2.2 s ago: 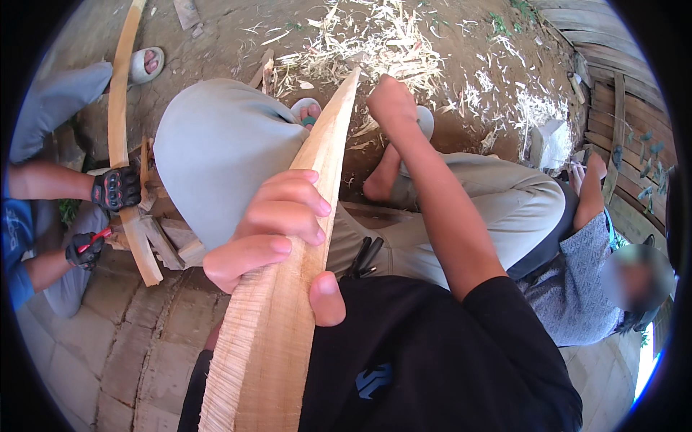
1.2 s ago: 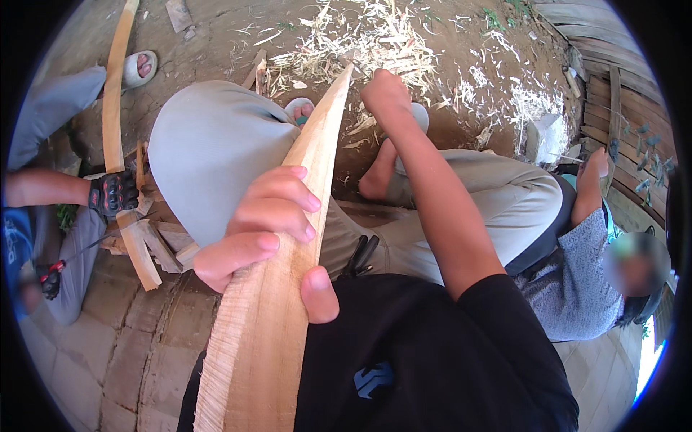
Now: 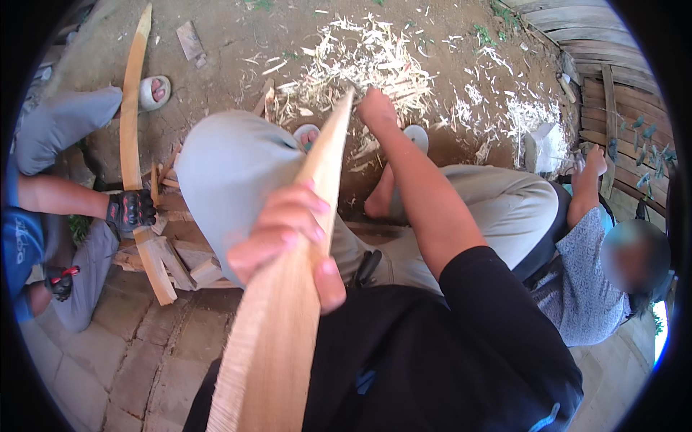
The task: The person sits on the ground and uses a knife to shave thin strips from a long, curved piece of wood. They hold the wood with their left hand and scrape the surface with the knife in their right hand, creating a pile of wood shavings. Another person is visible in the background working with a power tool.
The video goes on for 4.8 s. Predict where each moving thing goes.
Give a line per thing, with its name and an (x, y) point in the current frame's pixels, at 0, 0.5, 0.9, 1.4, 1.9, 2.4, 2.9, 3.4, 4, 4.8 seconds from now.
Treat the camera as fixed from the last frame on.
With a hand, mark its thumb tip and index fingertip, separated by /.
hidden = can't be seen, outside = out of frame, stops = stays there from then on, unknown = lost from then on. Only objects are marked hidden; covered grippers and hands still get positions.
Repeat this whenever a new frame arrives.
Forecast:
long curved pointed wooden piece: (294, 265) (308, 284) (305, 277) (301, 247) (287, 247) (285, 243) (285, 244) (289, 249) (283, 242) (283, 240)
small knife: (357, 89) (361, 98) (355, 104) (363, 107) (357, 105) (357, 91) (355, 98) (351, 94) (354, 92) (355, 89)
left hand: (339, 263)/(291, 240) (352, 272)/(310, 257) (344, 263)/(303, 250) (347, 267)/(307, 239) (342, 253)/(294, 229) (340, 254)/(293, 229) (340, 254)/(298, 229) (342, 257)/(300, 234) (339, 256)/(288, 231) (337, 262)/(288, 228)
right hand: (367, 101)/(369, 99) (375, 104)/(381, 106) (364, 111)/(368, 113) (378, 110)/(374, 114) (365, 110)/(372, 109) (373, 96)/(379, 99) (363, 104)/(371, 99) (360, 102)/(366, 98) (366, 103)/(371, 101) (368, 94)/(372, 94)

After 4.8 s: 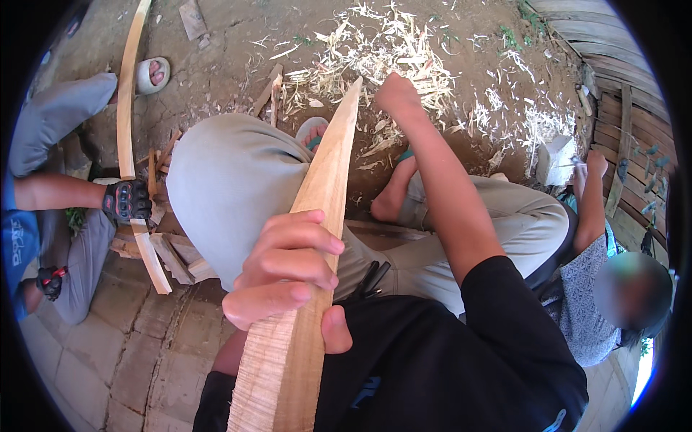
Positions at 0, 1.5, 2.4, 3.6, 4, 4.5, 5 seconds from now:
long curved pointed wooden piece: (296, 292) (313, 294) (318, 290) (317, 281) (308, 283) (306, 282) (298, 280)
small knife: (373, 83) (378, 61) (384, 76) (386, 75) (383, 72) (383, 74) (387, 84)
left hand: (352, 308)/(305, 293) (376, 304)/(339, 302) (363, 304)/(342, 296) (369, 297)/(335, 295) (375, 317)/(337, 301) (374, 312)/(336, 297) (359, 291)/(313, 281)
right hand: (386, 90)/(390, 89) (396, 75)/(398, 69) (402, 85)/(404, 81) (403, 79)/(407, 74) (402, 70)/(404, 65) (402, 73)/(405, 69) (407, 87)/(409, 84)

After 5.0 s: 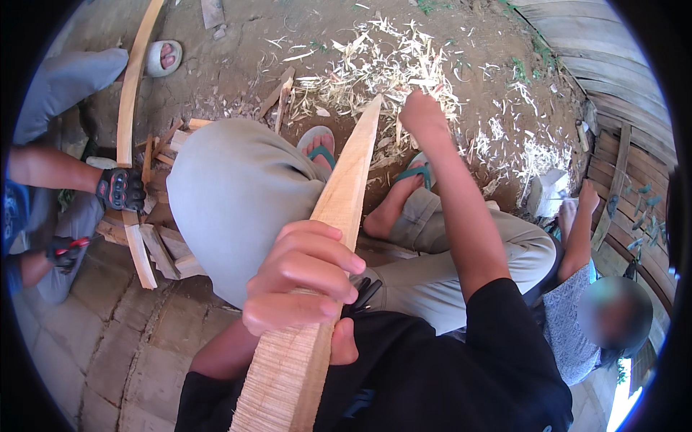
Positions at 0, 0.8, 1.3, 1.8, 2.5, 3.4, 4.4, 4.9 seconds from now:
long curved pointed wooden piece: (308, 302) (332, 256) (358, 243) (341, 315) (322, 311) (331, 305) (322, 319) (327, 329)
small knife: (395, 103) (382, 115) (385, 110) (383, 117) (381, 107) (379, 109) (403, 83) (395, 83)
left hand: (364, 314)/(329, 307) (315, 297)/(275, 274) (314, 301)/(302, 315) (364, 316)/(317, 299) (355, 314)/(313, 309) (351, 318)/(312, 305) (366, 313)/(319, 305) (373, 320)/(313, 317)
right hand: (413, 108)/(416, 106) (379, 132)/(381, 128) (384, 132)/(388, 127) (392, 130)/(393, 128) (386, 126)/(387, 126) (377, 123)/(380, 121) (416, 103)/(417, 99) (407, 103)/(406, 100)

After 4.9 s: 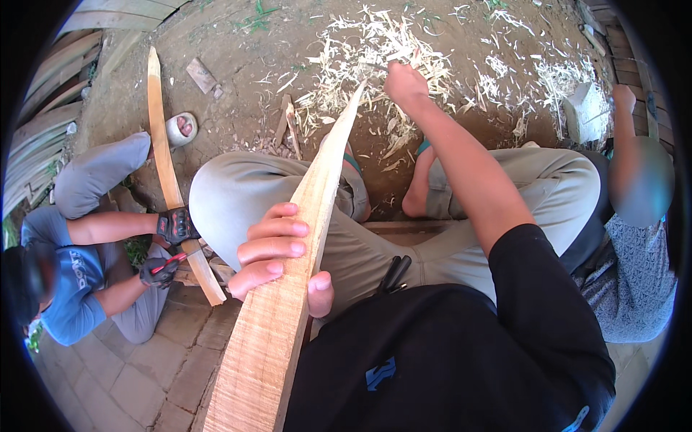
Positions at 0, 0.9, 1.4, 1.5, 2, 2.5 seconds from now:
long curved pointed wooden piece: (282, 281) (287, 278) (299, 298) (313, 318) (350, 331) (315, 316)
small knife: (376, 67) (382, 75) (385, 90) (382, 101) (395, 98) (405, 99)
left hand: (333, 274)/(268, 270) (337, 276)/(277, 273) (352, 269)/(295, 271) (354, 260)/(307, 267) (388, 276)/(349, 287) (359, 286)/(303, 289)
right hand: (395, 79)/(395, 77) (402, 86)/(403, 82) (395, 100)/(404, 95) (397, 106)/(402, 100) (416, 105)/(416, 101) (424, 115)/(425, 115)

